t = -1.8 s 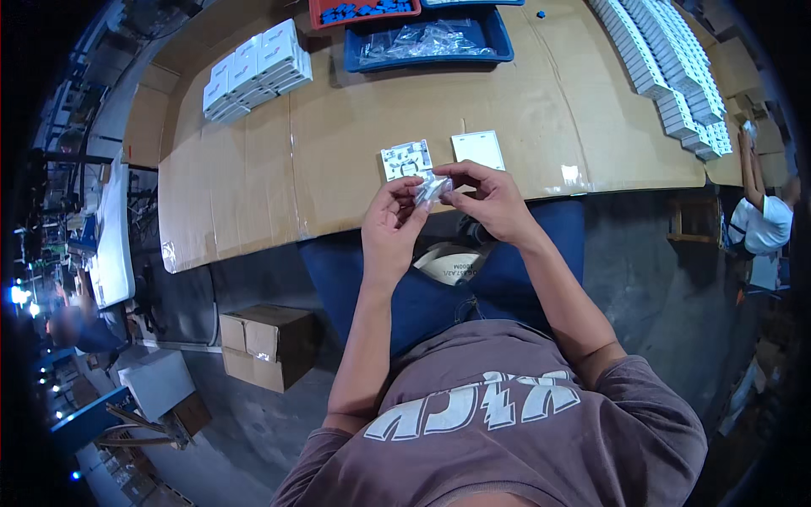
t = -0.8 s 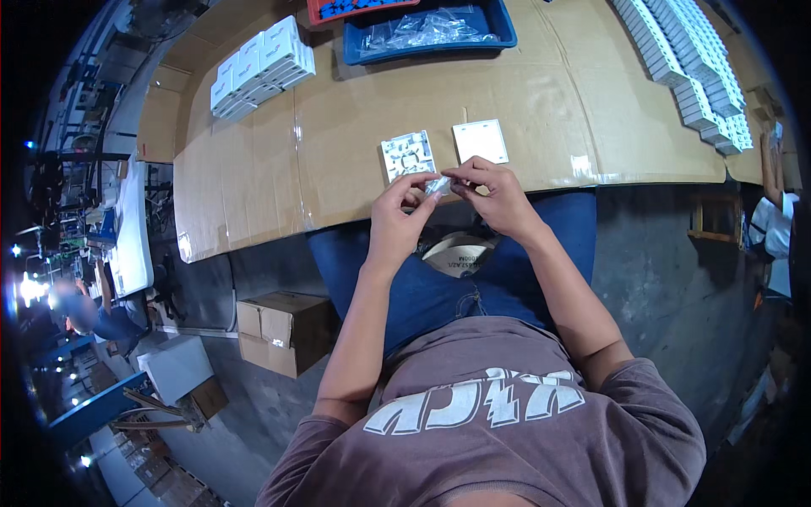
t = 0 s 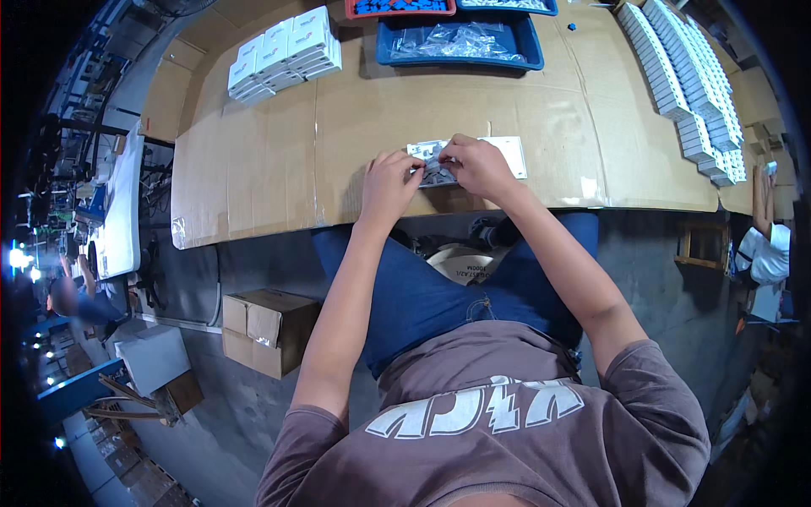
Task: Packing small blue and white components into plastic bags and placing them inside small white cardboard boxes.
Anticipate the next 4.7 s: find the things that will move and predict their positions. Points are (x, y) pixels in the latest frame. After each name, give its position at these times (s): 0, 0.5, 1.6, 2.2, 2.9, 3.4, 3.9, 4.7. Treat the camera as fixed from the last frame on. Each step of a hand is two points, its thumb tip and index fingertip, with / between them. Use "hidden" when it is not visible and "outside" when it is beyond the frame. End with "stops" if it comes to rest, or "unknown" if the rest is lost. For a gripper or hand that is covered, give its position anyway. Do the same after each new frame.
small blue component: hidden hidden hidden hidden outside (489, 94) (456, 135) (425, 149)
left hand: (420, 172)/(418, 166) (423, 194)/(420, 172) (432, 191)/(412, 139) (442, 192)/(417, 143) (442, 190)/(417, 143) (438, 188)/(415, 142) stops
right hand: (449, 164)/(445, 159) (448, 164)/(453, 162) (494, 128)/(488, 121) outside outside (501, 100)/(485, 87) (469, 129)/(464, 129) (434, 156)/(430, 142)

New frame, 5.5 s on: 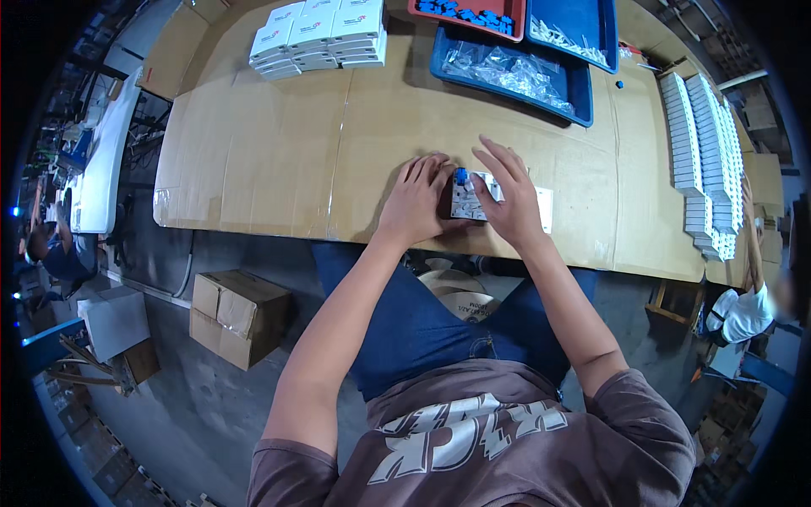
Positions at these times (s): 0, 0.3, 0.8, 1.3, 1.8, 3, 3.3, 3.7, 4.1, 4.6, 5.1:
small clear plastic bag of parts: (469, 200) (469, 200) (469, 200) (482, 241) (488, 244) (491, 269) (510, 269) (515, 268) (511, 265) (500, 256) (499, 249)
white square box base: (471, 196) (471, 196) (472, 190) (485, 241) (488, 248) (493, 269) (512, 269) (516, 266) (514, 262) (503, 256) (501, 251)
white square box lid: (537, 208) (537, 208) (532, 203) (612, 254) (619, 286) (575, 249) (570, 260) (547, 262) (531, 260) (510, 247) (504, 239)
small blue component: (461, 176) (461, 176) (461, 176) (485, 221) (515, 246) (518, 289) (535, 290) (539, 282) (536, 278) (526, 268) (523, 264)
left hand: (459, 218)/(451, 166) (464, 222)/(453, 169) (466, 215)/(451, 162) (455, 253)/(476, 214) (442, 222)/(491, 205) (450, 227)/(514, 238) (473, 227)/(528, 237) (482, 223)/(534, 228) (477, 219)/(528, 224) (478, 215)/(521, 218) (484, 215)/(520, 222)
right hand: (475, 179)/(477, 156) (480, 193)/(480, 170) (528, 215)/(550, 208) (613, 247)/(622, 237) (621, 285)/(627, 260) (615, 232)/(562, 188) (583, 248)/(541, 212) (547, 267)/(525, 231) (534, 262)/(509, 238) (518, 247)/(494, 232) (512, 234)/(489, 226)

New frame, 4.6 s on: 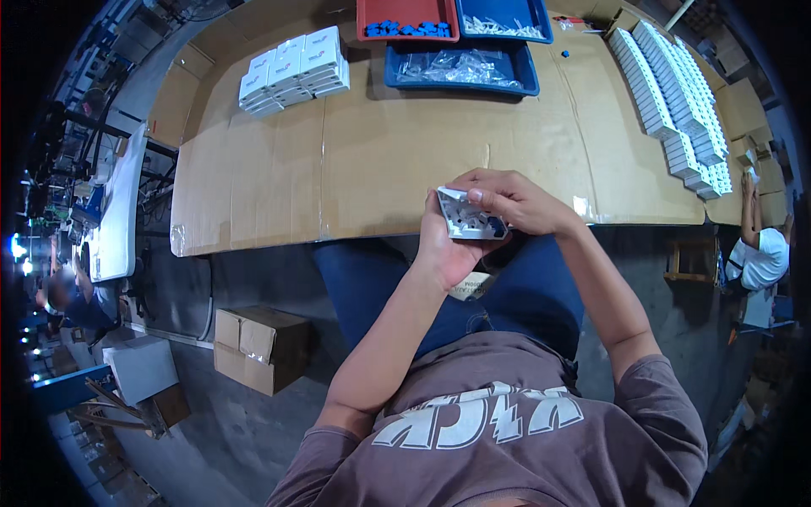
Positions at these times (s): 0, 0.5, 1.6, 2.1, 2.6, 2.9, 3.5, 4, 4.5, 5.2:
white square box base: (473, 219) (473, 218) (477, 218) (462, 227) (451, 223) (442, 205) (467, 214) (453, 189) (451, 220) (463, 220)
white square box lid: (461, 195) (461, 195) (471, 195) (455, 207) (447, 209) (443, 200) (469, 219) (458, 191) (454, 230) (463, 231)
left hand: (442, 188)/(483, 183) (450, 189)/(486, 189) (452, 192)/(486, 187) (436, 200)/(470, 197) (414, 190)/(452, 181) (426, 185)/(445, 184) (471, 219)/(472, 188) (431, 198)/(434, 177) (468, 234)/(460, 206) (462, 241)/(451, 204)
right hand: (472, 198)/(455, 196) (470, 192)/(454, 195) (478, 193)/(462, 193) (462, 207)/(444, 207) (455, 217)/(438, 192) (455, 202)/(462, 164) (485, 205)/(475, 201) (480, 203)/(477, 183) (475, 230)/(471, 204) (471, 242)/(469, 206)

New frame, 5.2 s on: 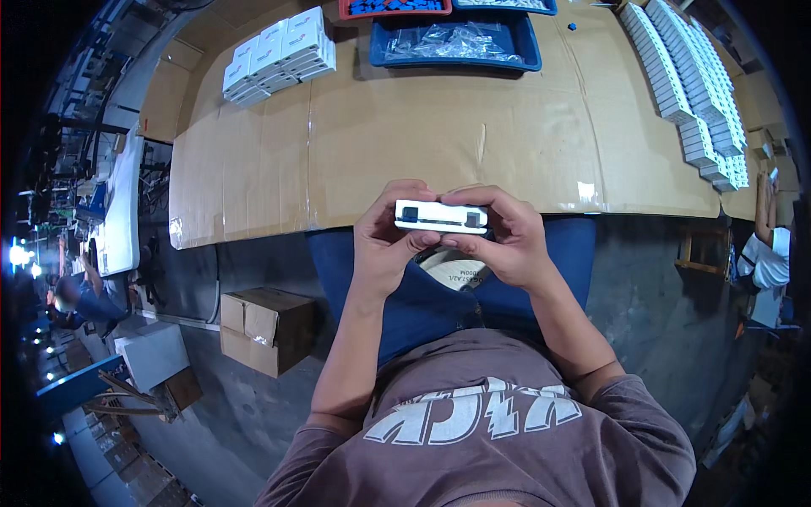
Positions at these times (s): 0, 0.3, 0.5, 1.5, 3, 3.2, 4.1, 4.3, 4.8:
white square box base: (441, 215) (440, 226) (453, 207) (460, 181) (748, 186) (745, 179) (740, 181) hidden hidden
white square box lid: (441, 228) (440, 235) (451, 223) (464, 187) (746, 187) (744, 180) (739, 183) hidden hidden
left hand: (440, 238)/(428, 198) (437, 248)/(430, 208) (436, 237)/(426, 175) (463, 202)/(444, 174) (553, 200)/(545, 175) (553, 201)/(542, 175) (555, 204)/(545, 178) (558, 197)/(550, 171) (415, 159)/(407, 143)
right hand: (449, 240)/(448, 200) (449, 247)/(450, 211) (462, 228)/(462, 191) (454, 219)/(496, 153) (745, 177)/(756, 200) (741, 165)/(753, 186) (740, 184)/(741, 184) (696, 196)/(697, 189) (567, 179)/(563, 165)

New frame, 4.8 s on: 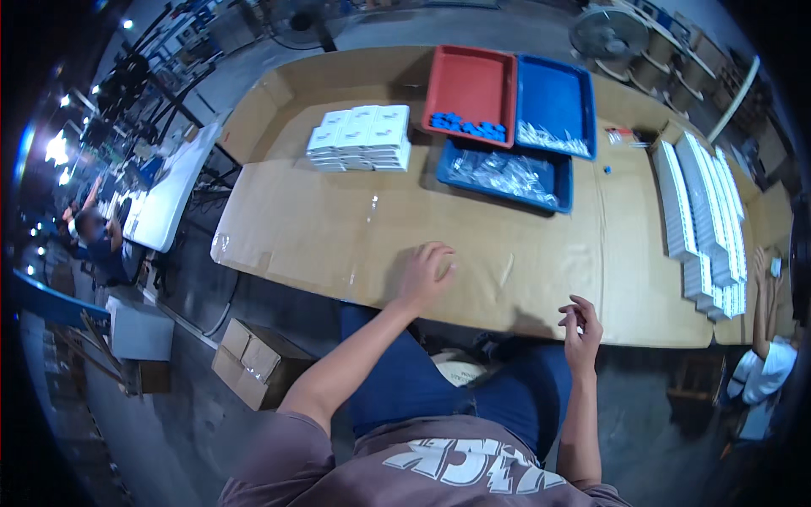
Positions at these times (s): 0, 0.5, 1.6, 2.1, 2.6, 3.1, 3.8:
closed white box with logo: (336, 118) (336, 118) (340, 90) (377, 91) (507, 263) (472, 284) (448, 277)
left hand: (452, 268)/(450, 252) (415, 254)/(398, 235) (426, 258)/(405, 237) (419, 258)/(403, 236) (450, 237)/(480, 237) (457, 263)/(486, 265) (434, 263)/(462, 253)
right hand: (571, 311)/(571, 298) (399, 128)/(402, 119) (339, 91)/(342, 84) (403, 96)/(401, 74) (517, 255)/(519, 228) (468, 319)/(474, 256) (452, 307)/(450, 249)

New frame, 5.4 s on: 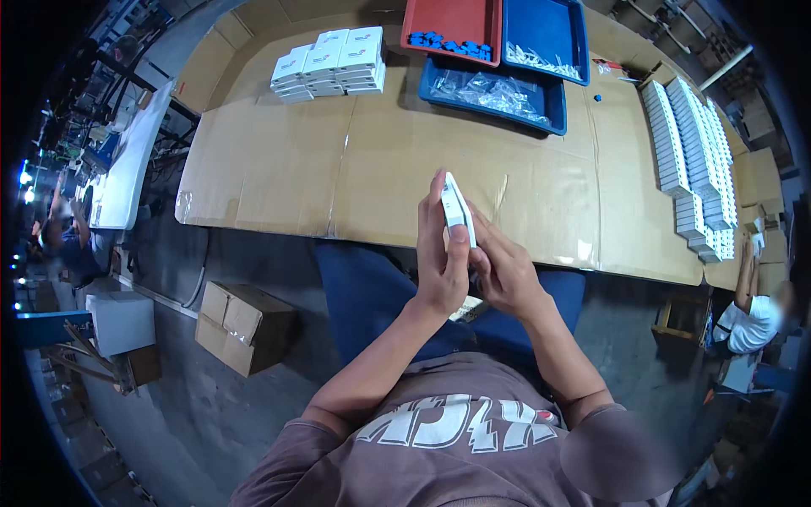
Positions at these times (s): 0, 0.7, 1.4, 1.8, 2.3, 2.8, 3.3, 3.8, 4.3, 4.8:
closed white box with logo: (457, 212) (441, 241) (456, 250) (448, 257) (444, 230) (466, 253) (475, 259) (464, 256) (440, 233) (434, 232)
left hand: (456, 225)/(441, 179) (460, 299)/(425, 194) (462, 278)/(451, 214) (451, 287)/(447, 223) (422, 245)/(435, 192) (429, 222)/(476, 217) (442, 229)/(479, 224) (440, 232)/(473, 214) (437, 250)/(416, 194) (398, 218)/(420, 197)
right hand: (471, 253)/(464, 210) (437, 253)/(442, 216) (467, 264)/(459, 230) (464, 268)/(455, 234) (471, 270)/(466, 218) (457, 302)/(461, 219) (482, 296)/(475, 222) (483, 289)/(471, 222) (462, 257)/(460, 217) (454, 277)/(455, 219)

